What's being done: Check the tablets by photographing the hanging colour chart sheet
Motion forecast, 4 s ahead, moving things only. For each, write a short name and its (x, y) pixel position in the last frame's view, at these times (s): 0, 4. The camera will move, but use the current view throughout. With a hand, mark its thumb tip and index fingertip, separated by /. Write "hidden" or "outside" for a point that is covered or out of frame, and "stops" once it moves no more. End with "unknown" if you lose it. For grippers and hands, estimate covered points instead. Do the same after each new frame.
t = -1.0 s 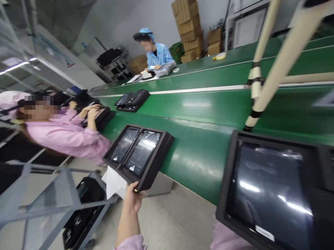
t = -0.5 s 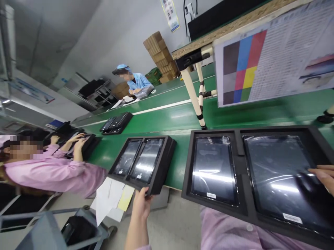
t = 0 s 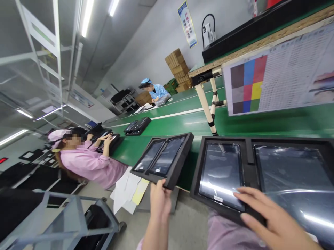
black foam tray with two tablets: (254, 181) (265, 177)
left hand: (163, 178)/(160, 182) (200, 178)/(207, 179)
right hand: (244, 210)/(234, 195) outside

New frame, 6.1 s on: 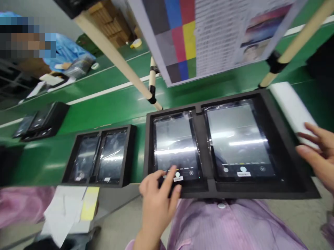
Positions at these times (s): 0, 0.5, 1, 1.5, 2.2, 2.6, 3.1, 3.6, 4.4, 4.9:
black foam tray with two tablets: (205, 147) (209, 153) (219, 230) stops
black tablet: (175, 147) (175, 147) (177, 153) (195, 131) (214, 123) (213, 122) (212, 127) (235, 185) (177, 163) (174, 157)
black tablet: (237, 140) (237, 140) (237, 140) (237, 140) (237, 140) (237, 140) (237, 140) (237, 140) (237, 140) (242, 146)
white foam strip: (297, 117) outside stops
left hand: (174, 184)/(175, 168) (158, 176)/(149, 163) (150, 169)/(153, 153) (158, 193)/(155, 162) (208, 169)/(157, 156) (210, 166)/(158, 153) (201, 181)/(162, 148) (171, 199)/(168, 168) (139, 187)/(145, 158) (148, 158)/(150, 150)
right hand: (291, 145)/(301, 124) (269, 161)/(283, 128) (259, 160)/(250, 140) (285, 170)/(245, 127) (300, 160)/(253, 144) (309, 166)/(259, 146) (307, 164)/(249, 141) unknown

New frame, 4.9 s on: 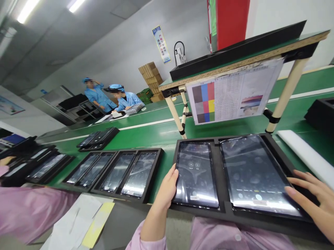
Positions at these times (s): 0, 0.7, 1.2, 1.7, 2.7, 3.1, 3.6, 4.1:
black tablet: (256, 175) (256, 163) (240, 149) (236, 148) (242, 170) (258, 176) (253, 174) (253, 174)
left hand: (179, 167)/(179, 164) (227, 191)/(210, 160) (234, 192)/(189, 162) (232, 187)/(191, 162) (205, 178)/(201, 166) (227, 168)/(224, 161) (208, 172)/(207, 162) (187, 172)/(190, 166)
right hand: (278, 181)/(282, 182) (290, 184)/(283, 146) (295, 161)/(263, 170) (289, 160)/(248, 160) unknown

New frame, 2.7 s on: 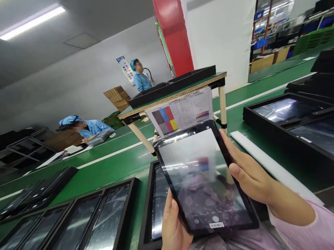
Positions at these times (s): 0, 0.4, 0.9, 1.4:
black tablet: (205, 179) (219, 179) stops
left hand: (173, 200)/(169, 188) (192, 181)/(192, 174) (178, 191)/(178, 180) (162, 198)/(165, 189)

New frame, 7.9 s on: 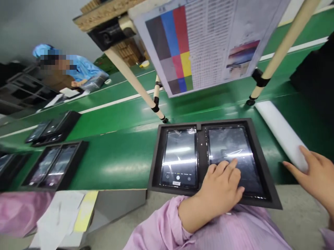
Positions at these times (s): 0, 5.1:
white foam strip: (283, 135) (295, 133)
left hand: (244, 187)/(237, 172) (186, 187)/(186, 174)

